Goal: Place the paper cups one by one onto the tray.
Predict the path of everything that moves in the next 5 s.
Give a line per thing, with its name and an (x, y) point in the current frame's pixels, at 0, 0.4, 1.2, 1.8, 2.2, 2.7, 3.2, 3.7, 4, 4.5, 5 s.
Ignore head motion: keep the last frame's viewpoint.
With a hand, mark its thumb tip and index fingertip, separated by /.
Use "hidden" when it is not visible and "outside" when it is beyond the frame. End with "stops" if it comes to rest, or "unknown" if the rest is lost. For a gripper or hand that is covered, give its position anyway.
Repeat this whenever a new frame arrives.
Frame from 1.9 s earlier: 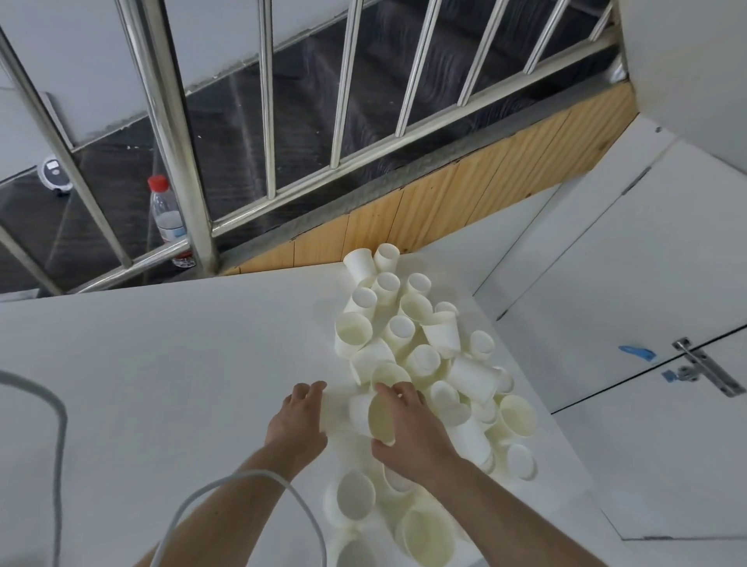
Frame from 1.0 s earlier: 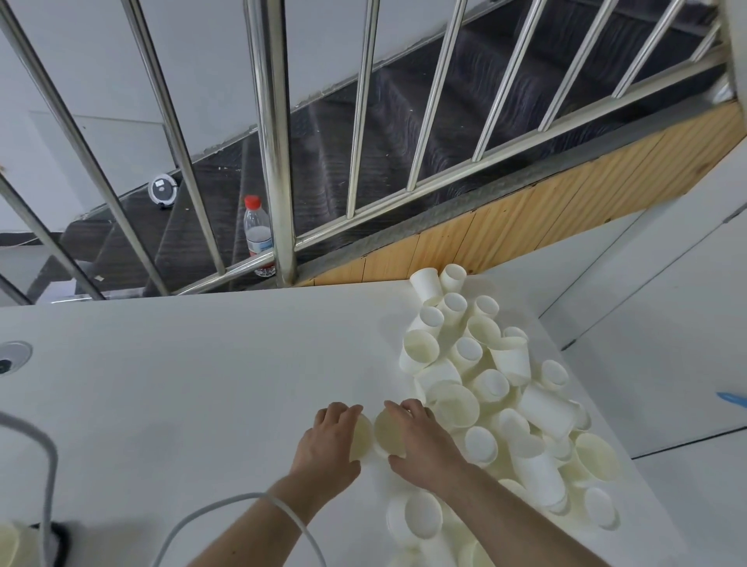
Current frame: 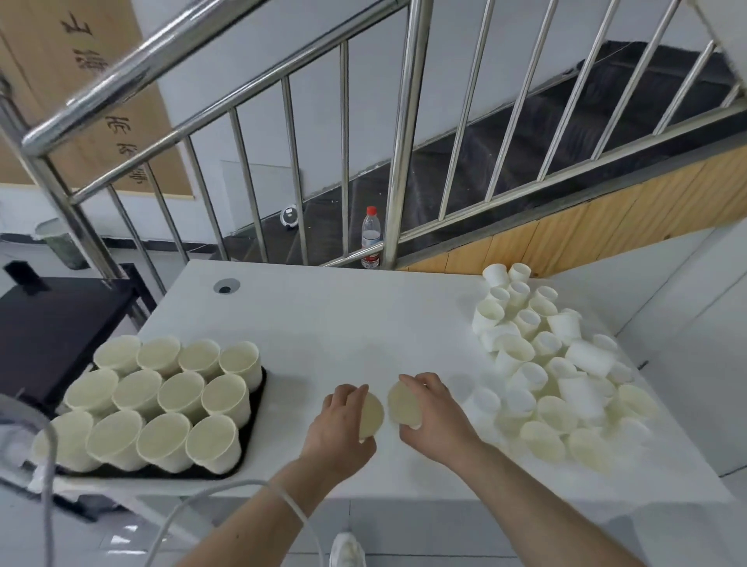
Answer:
white paper cup: (366, 416) (267, 427) (160, 425) (165, 440) (164, 441) (149, 445) (149, 445) hidden hidden hidden hidden
white paper cup: (405, 404) (317, 408) (223, 424) (225, 445) (223, 446) (200, 443) (200, 443) hidden hidden hidden hidden
white paper cup: (487, 316) (487, 316) (487, 316) (487, 316) (487, 316) (487, 316) (487, 316) (487, 316) (487, 316) (483, 316) (462, 319)
left hand: (370, 429)/(364, 377) (269, 445)/(260, 388) (151, 440)/(150, 385) (154, 451)/(164, 405) (158, 451)/(165, 406) (247, 423)/(251, 382) (409, 434)/(411, 394) (460, 366)/(458, 339) (456, 330)/(453, 308) (449, 324)/(448, 302) (436, 323)/(433, 300)
right hand: (401, 423)/(400, 371) (303, 434)/(299, 379) (181, 447)/(189, 391) (193, 456)/(200, 405) (194, 458)/(201, 409) (281, 428)/(287, 378) (459, 436)/(460, 394) (494, 385)/(499, 356) (488, 349)/(497, 327) (475, 312)/(487, 297) (459, 317)/(465, 294)

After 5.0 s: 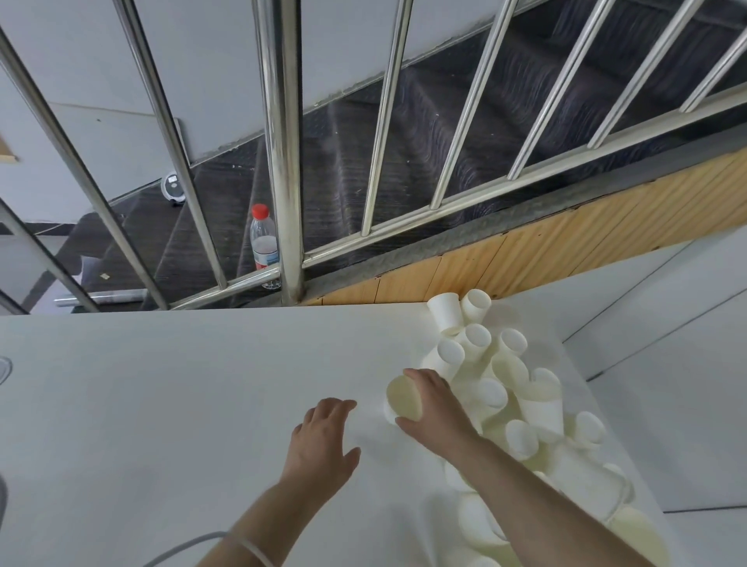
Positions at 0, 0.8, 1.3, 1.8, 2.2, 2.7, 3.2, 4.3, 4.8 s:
white paper cup: (403, 399) (358, 421) (350, 418) (340, 422) (339, 423) (342, 425) (351, 429) outside outside
white paper cup: (446, 432) (446, 432) (421, 411) (403, 416) (399, 407) (402, 417) (408, 431) outside outside
left hand: (360, 438)/(355, 390) (366, 442)/(356, 387) (362, 431)/(356, 382) (355, 437)/(346, 382) (353, 433)/(345, 382) (356, 441)/(346, 386) (355, 449)/(349, 393) outside unknown
right hand: (396, 413)/(406, 367) (420, 424)/(447, 392) (413, 423)/(424, 378) (405, 399)/(426, 384) (405, 398)/(422, 409) (387, 434)/(399, 393) (400, 451)/(399, 396) outside unknown

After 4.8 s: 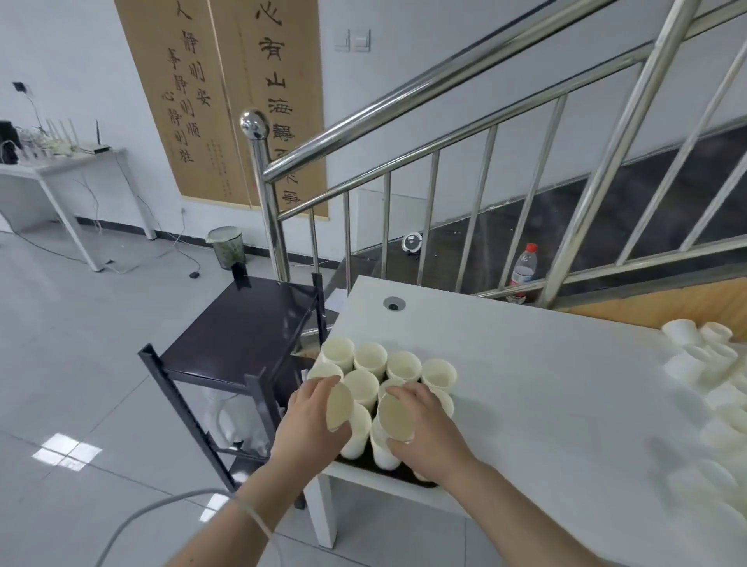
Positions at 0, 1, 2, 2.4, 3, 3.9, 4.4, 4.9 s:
white paper cup: (336, 406) (318, 422) (299, 416) (299, 416) hidden hidden hidden hidden
white paper cup: (396, 417) (340, 423) (341, 425) (341, 425) hidden hidden hidden hidden
white paper cup: (687, 365) (687, 365) (687, 365) (687, 365) (687, 365) (690, 346) (680, 320) (680, 303)
left hand: (345, 417)/(337, 371) (312, 419)/(313, 383) (473, 418)/(471, 383) (653, 474)/(646, 434) (691, 408)/(681, 382) (656, 356)/(646, 336) (665, 353)/(642, 325) (653, 352)/(637, 326)
right hand: (391, 435)/(384, 384) (335, 428)/(334, 390) (502, 439)/(503, 398) (702, 502)/(700, 453) (745, 446)/(742, 411) (685, 356)/(688, 337) (670, 338)/(669, 327) (683, 334)/(686, 330)

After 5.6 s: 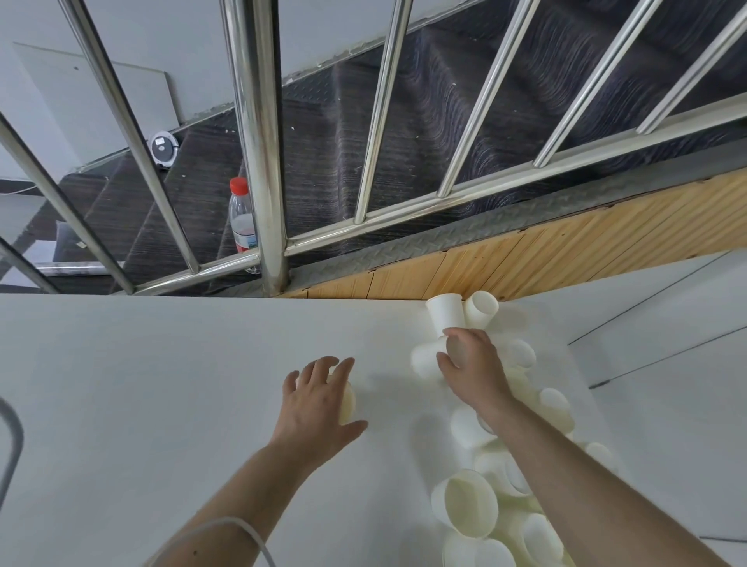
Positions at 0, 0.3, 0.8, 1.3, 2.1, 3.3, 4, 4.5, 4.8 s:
white paper cup: (340, 401) (348, 422) (348, 422) (335, 419) outside hidden hidden hidden outside
white paper cup: (434, 358) (390, 379) (384, 399) (402, 405) (391, 448) outside outside outside outside
left hand: (370, 414)/(353, 350) (385, 406)/(362, 341) (393, 423)/(387, 360) (355, 427)/(346, 365) (328, 479)/(320, 406) unknown
right hand: (440, 353)/(442, 332) (408, 366)/(398, 351) (395, 386)/(394, 379) (423, 401)/(417, 392) (378, 484)/(375, 414) unknown

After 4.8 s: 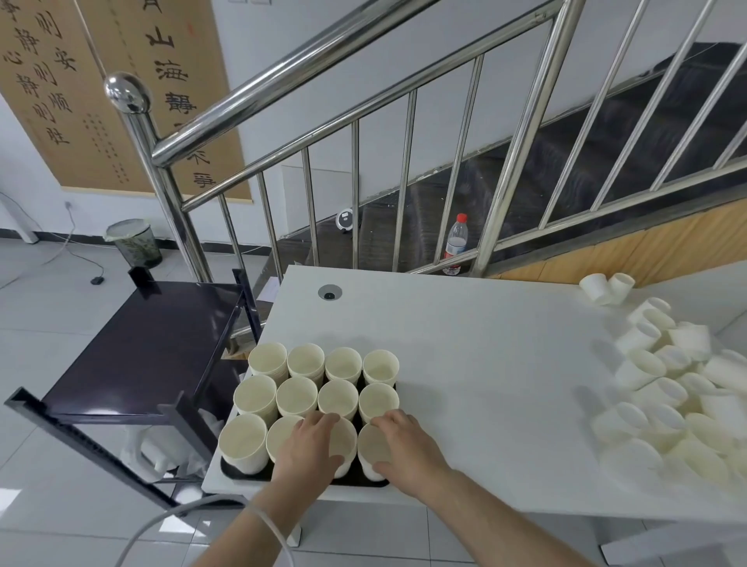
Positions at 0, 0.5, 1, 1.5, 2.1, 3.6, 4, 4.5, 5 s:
white paper cup: (595, 288) (595, 288) (595, 288) (595, 288) (595, 288) (551, 309) (558, 322) (562, 316) (562, 316)
white paper cup: (620, 286) (620, 286) (620, 286) (620, 286) (620, 286) (620, 286) (616, 289) (595, 289) (596, 300)
left hand: (344, 449)/(340, 407) (444, 424)/(437, 387) (601, 439)/(592, 404) (634, 355)/(622, 332) (594, 307)/(585, 292) (571, 307)/(549, 280) (566, 323)/(561, 295) (586, 307)/(558, 281) (603, 309)/(582, 282)
right hand: (378, 459)/(371, 415) (459, 438)/(451, 396) (655, 454)/(647, 414) (679, 383)/(675, 355) (628, 308)/(627, 298) (605, 292)/(604, 281) (615, 285)/(621, 271) (605, 278)/(601, 271) (612, 285)/(604, 282)

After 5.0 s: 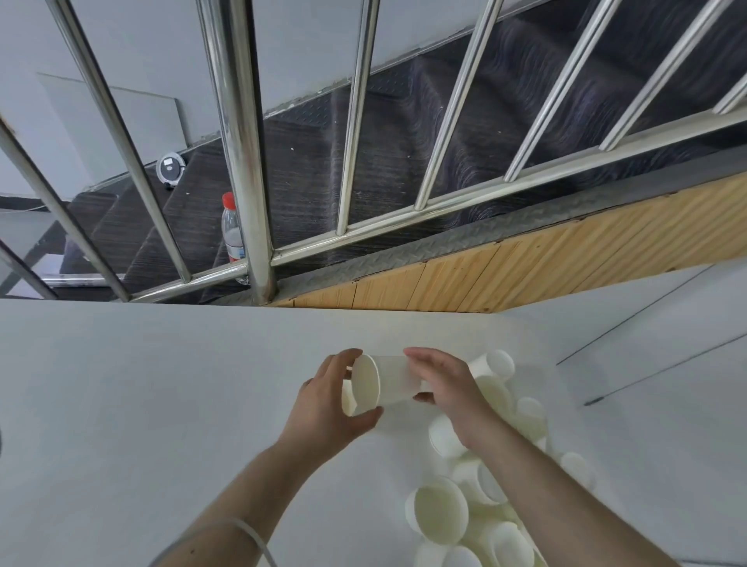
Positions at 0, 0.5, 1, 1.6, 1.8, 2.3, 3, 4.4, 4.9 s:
white paper cup: (349, 397) (337, 398) (326, 398) (311, 436) (257, 501) outside hidden outside outside
white paper cup: (386, 380) (398, 400) (390, 405) (379, 446) (353, 523) outside hidden outside outside
left hand: (382, 413)/(362, 353) (376, 424)/(368, 361) (332, 411)/(339, 361) (314, 465)/(322, 395) (256, 550)/(269, 455) unknown
right hand: (411, 357)/(402, 351) (423, 397)/(407, 384) (373, 424)/(382, 368) (372, 470)/(363, 401) (345, 555)/(333, 469) outside unknown

